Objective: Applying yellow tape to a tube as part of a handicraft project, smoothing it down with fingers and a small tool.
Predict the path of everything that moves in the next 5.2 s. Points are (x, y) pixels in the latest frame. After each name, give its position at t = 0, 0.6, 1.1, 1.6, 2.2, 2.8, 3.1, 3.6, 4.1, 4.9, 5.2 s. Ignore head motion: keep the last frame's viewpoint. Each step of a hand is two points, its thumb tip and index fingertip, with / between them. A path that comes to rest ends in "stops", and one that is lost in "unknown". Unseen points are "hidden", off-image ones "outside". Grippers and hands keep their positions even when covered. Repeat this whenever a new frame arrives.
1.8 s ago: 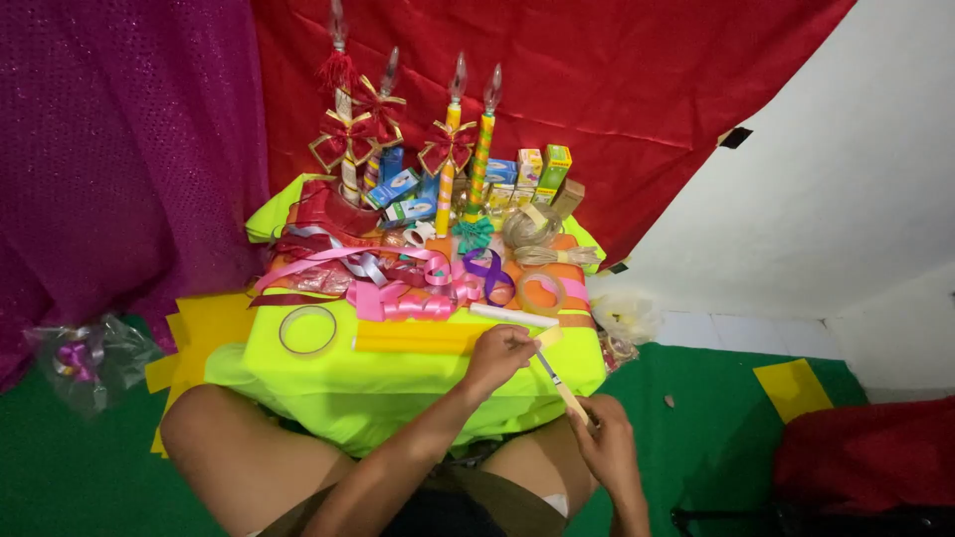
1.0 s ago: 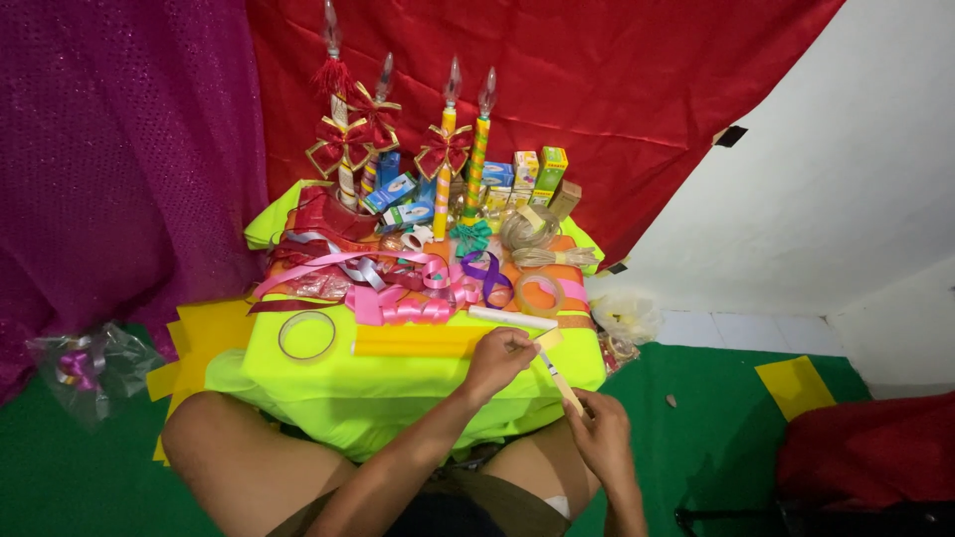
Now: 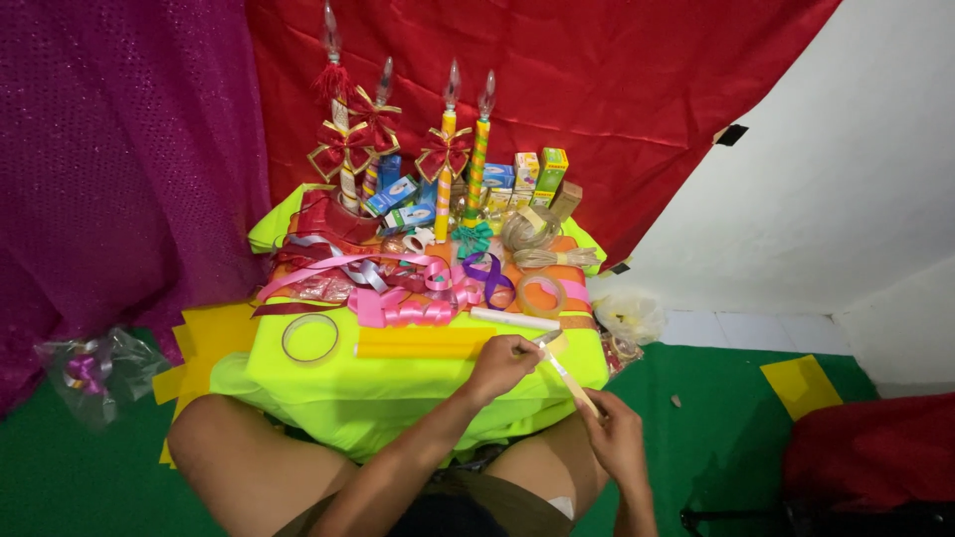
cream utility knife: (575, 389) (619, 403) (595, 335) (593, 336) (560, 286) (555, 318) stops
clear tape roll: (549, 345) (554, 368) (557, 355) (563, 332) stops
small piece of tape: hidden hidden (462, 376) (374, 365) (332, 360) (379, 368) (429, 378) (441, 389) (491, 368) hidden hidden
left hand: (541, 352)/(541, 357) (543, 375)/(540, 377) (460, 376)/(471, 374) (372, 366)/(380, 364) (328, 363)/(336, 359) (379, 373)/(383, 370) (427, 380)/(428, 375) (442, 392)/(439, 383) (436, 392)/(432, 380) (415, 354)/(426, 348) (418, 354)/(426, 348)
right hand: (578, 401)/(577, 392) (583, 401)/(596, 383) (571, 340)/(575, 342) (584, 336)/(586, 323) (555, 295)/(560, 287) (504, 344)/(506, 335) (449, 393)/(441, 383) (449, 390)/(445, 396) (494, 369)/(487, 375) (460, 320)/(456, 348) (458, 324)/(452, 346)

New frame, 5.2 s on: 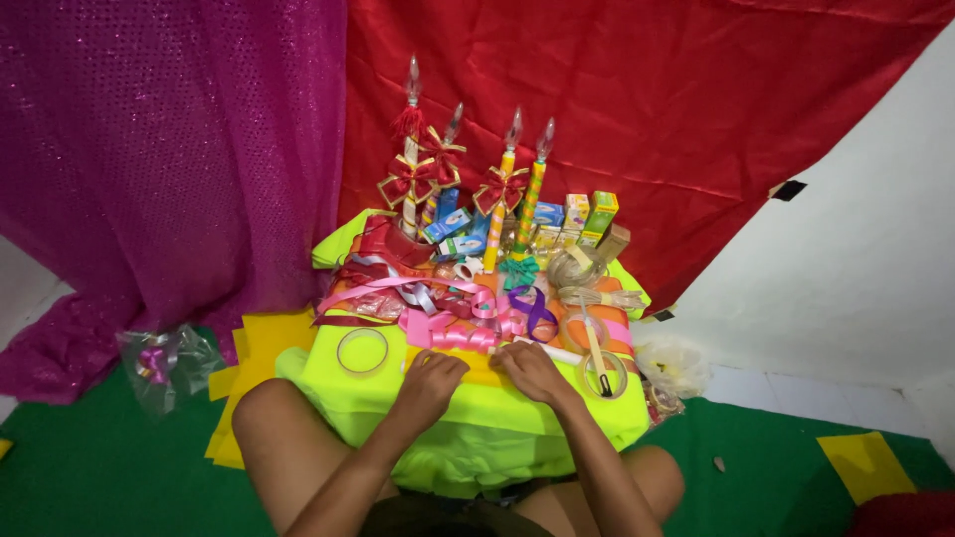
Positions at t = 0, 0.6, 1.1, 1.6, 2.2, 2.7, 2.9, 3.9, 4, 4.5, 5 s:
left hand: (458, 375)/(466, 369) (460, 377)/(463, 371) (449, 374)/(459, 368) (440, 385)/(436, 344) (459, 392)/(474, 364) (472, 385)/(485, 370) (469, 385)/(486, 371) (439, 383)/(467, 361) (437, 385)/(468, 366) (439, 392)/(431, 359) (449, 388)/(472, 370)
right hand: (500, 349)/(492, 370) (503, 380)/(493, 380) (491, 398)/(490, 374) (494, 397)/(492, 378) (495, 399)/(493, 378) (494, 402)/(491, 384) (484, 403)/(483, 391) (492, 393)/(493, 388) (493, 393)/(493, 381) (493, 393)/(498, 402) (492, 393)/(497, 403)

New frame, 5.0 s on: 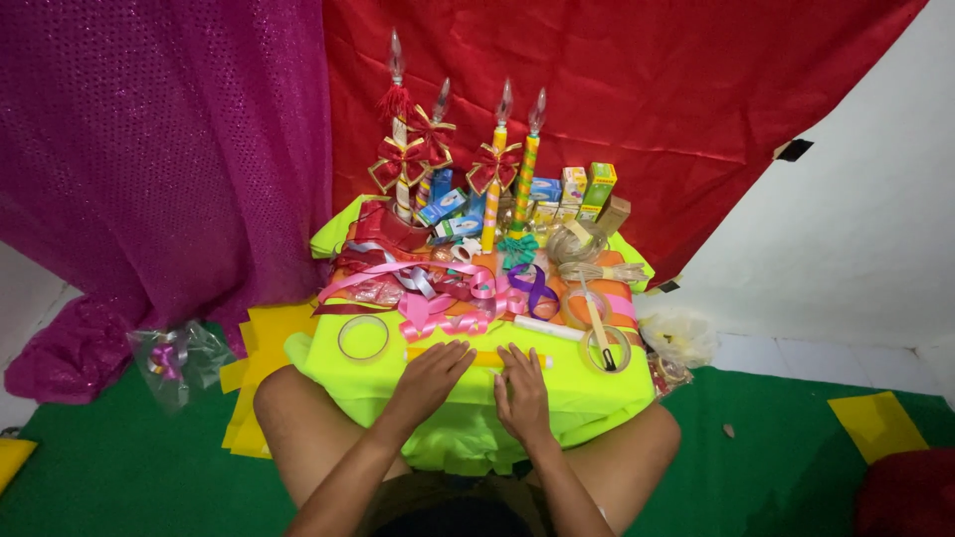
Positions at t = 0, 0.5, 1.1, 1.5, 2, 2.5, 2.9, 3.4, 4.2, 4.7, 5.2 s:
left hand: (452, 372)/(474, 353) (453, 383)/(476, 353) (438, 372)/(475, 354) (444, 372)/(475, 354) (442, 369)/(475, 352) (443, 372)/(475, 353) (481, 390)/(477, 349) (473, 398)/(462, 354) (458, 370)/(478, 351) (460, 367)/(473, 358) (467, 366)/(474, 359)
right hand: (494, 375)/(500, 385) (460, 398)/(477, 352) (508, 394)/(535, 357) (487, 396)/(494, 354) (510, 396)/(530, 362) (472, 396)/(482, 354) (487, 397)/(495, 357) (486, 396)/(496, 357) (493, 389)/(501, 354) (487, 360)/(493, 348) (483, 359)/(490, 349)

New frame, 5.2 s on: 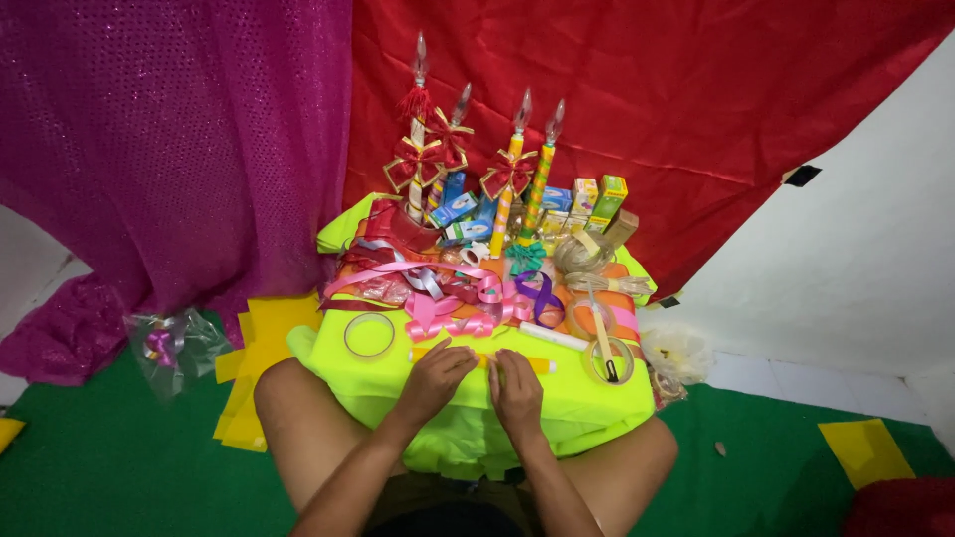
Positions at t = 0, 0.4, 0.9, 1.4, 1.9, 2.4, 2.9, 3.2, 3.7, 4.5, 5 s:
right hand: (489, 362)/(497, 352) (482, 367)/(492, 360) (492, 367)/(497, 363) (484, 365)/(488, 359) (486, 364)/(489, 359) (482, 367)/(486, 361) (478, 374)/(487, 356) (484, 378)/(487, 357) (484, 376)/(487, 358) (483, 383)/(485, 359) (484, 387)/(487, 357)

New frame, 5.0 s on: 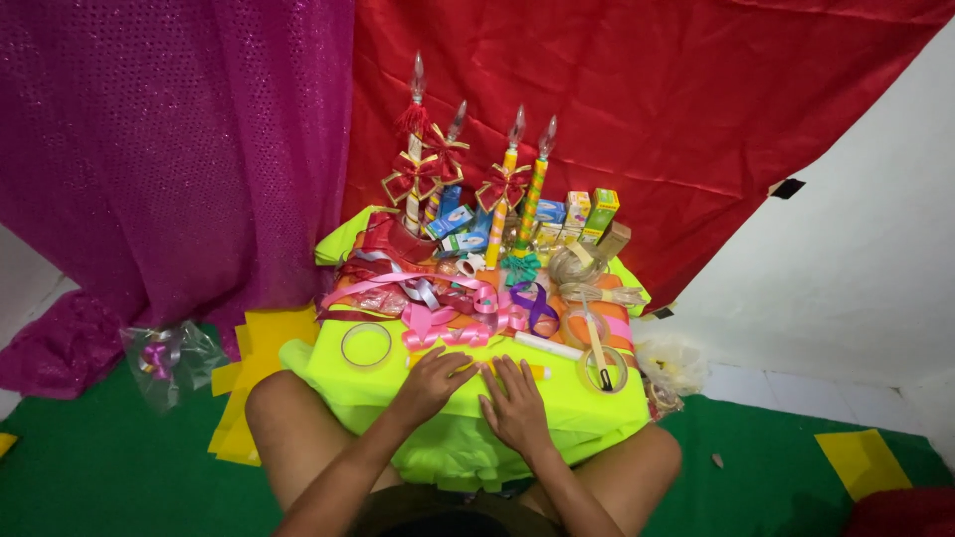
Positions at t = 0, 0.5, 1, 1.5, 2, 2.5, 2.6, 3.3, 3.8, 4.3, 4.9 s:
yellow paper-wrapped tube: (477, 367) (477, 366) (477, 366) (479, 367) (479, 370) (477, 371) (477, 371) (478, 370) (478, 369) (479, 366) (467, 332)
left hand: (462, 376)/(478, 365) (461, 375)/(479, 367) (460, 381)/(479, 370) (462, 380)/(479, 370) (460, 377)/(478, 362) (462, 374)/(473, 362) (462, 374)/(473, 362) (439, 381)/(460, 368) (427, 379)/(446, 367) (417, 379)/(444, 370) (465, 340)/(460, 317)
right hand: (478, 396)/(481, 366) (480, 401)/(480, 366) (483, 399)/(489, 375) (483, 399)/(490, 376) (487, 396)/(492, 377) (487, 399)/(491, 382) (488, 399)/(492, 382) (494, 390)/(493, 373) (518, 394)/(523, 370) (524, 385)/(522, 361) (502, 366)/(505, 349)

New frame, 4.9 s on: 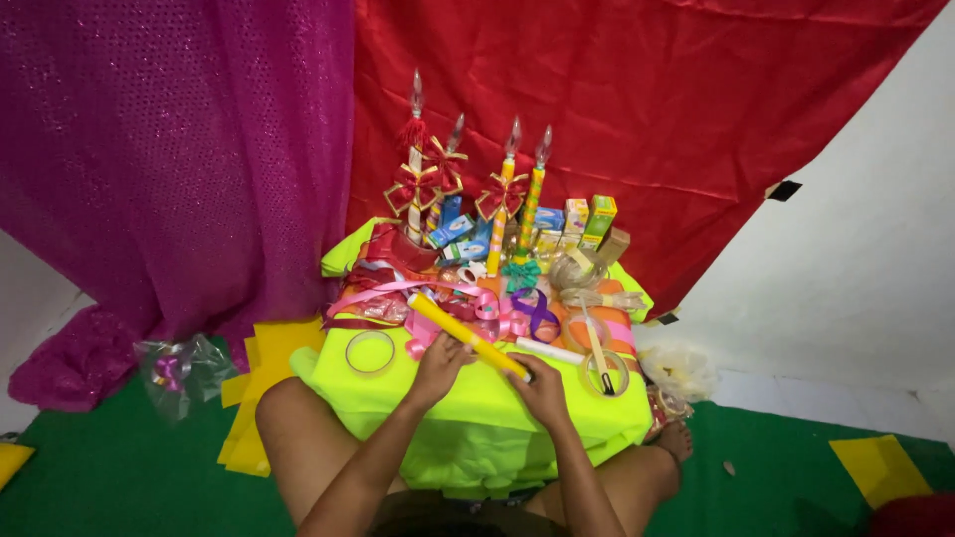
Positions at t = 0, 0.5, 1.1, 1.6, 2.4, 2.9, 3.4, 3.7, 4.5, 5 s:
yellow paper-wrapped tube: (470, 339) (467, 340) (468, 344) (467, 345) (458, 347) (459, 346) (463, 358) (488, 378) (482, 367) (482, 363)
left hand: (469, 347)/(464, 324) (471, 347)/(464, 329) (475, 355)/(466, 334) (475, 354)/(470, 340) (460, 343)/(464, 338) (454, 350)/(455, 348) (475, 372)/(473, 343) (460, 458)/(474, 423) (431, 391)/(437, 383) (479, 374)/(484, 364)
right hand: (505, 371)/(508, 354) (502, 375)/(506, 358) (503, 379)/(506, 359) (503, 378)/(507, 359) (501, 383)/(510, 357) (505, 368)/(502, 360) (489, 373)/(486, 353) (517, 386)/(511, 368) (507, 379)/(501, 360) (482, 389)/(482, 364)

